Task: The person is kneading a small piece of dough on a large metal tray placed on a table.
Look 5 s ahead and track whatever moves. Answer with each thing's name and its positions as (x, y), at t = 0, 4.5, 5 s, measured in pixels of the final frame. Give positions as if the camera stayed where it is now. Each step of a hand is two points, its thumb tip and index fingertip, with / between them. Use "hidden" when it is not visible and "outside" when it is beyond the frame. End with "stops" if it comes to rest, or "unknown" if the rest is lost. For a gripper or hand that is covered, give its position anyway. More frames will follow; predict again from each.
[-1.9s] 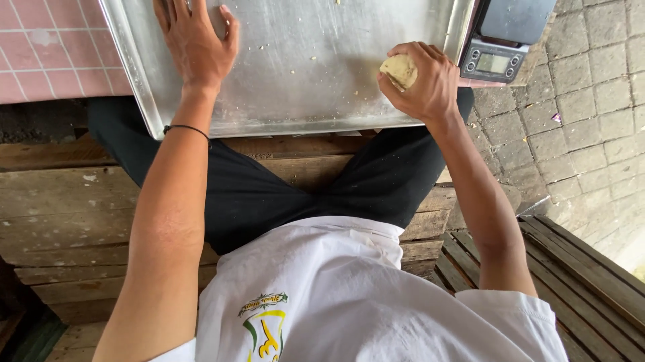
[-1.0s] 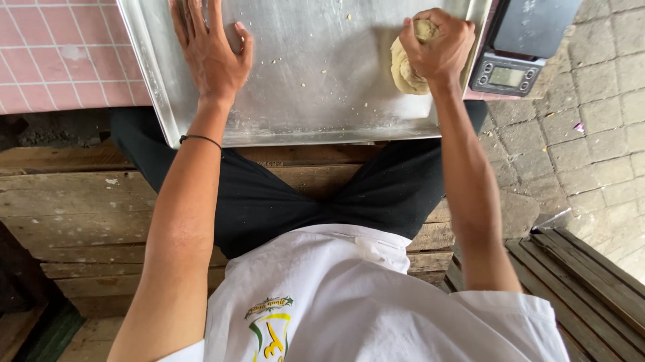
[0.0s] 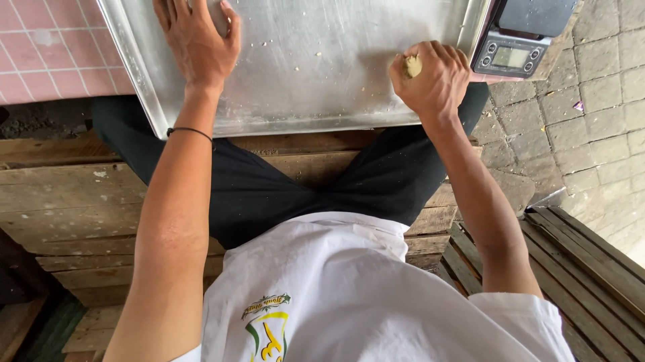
pale yellow dough ball: (415, 68) hidden (396, 62)

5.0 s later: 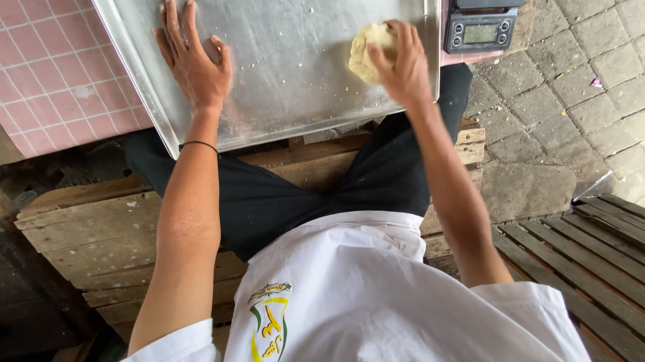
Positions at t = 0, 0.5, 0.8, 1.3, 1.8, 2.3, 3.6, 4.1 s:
pale yellow dough ball: (372, 53) (343, 74) (333, 61) (331, 53) (343, 81) (353, 89) (352, 75) (366, 69)
right hand: (375, 42)/(386, 23) (328, 83)/(337, 53) (317, 65)/(327, 42) (317, 53)/(319, 33) (334, 78)/(337, 59) (338, 94)/(349, 66) (331, 64)/(341, 66) (364, 11)/(358, 18)

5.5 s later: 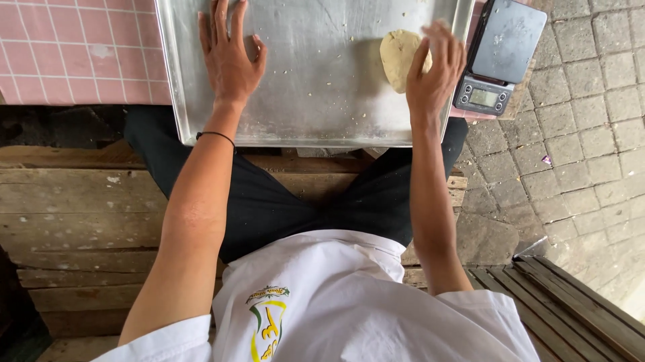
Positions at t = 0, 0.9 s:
pale yellow dough ball: (403, 60) (408, 37)
right hand: (418, 41)/(417, 30) (398, 2)/(420, 29)

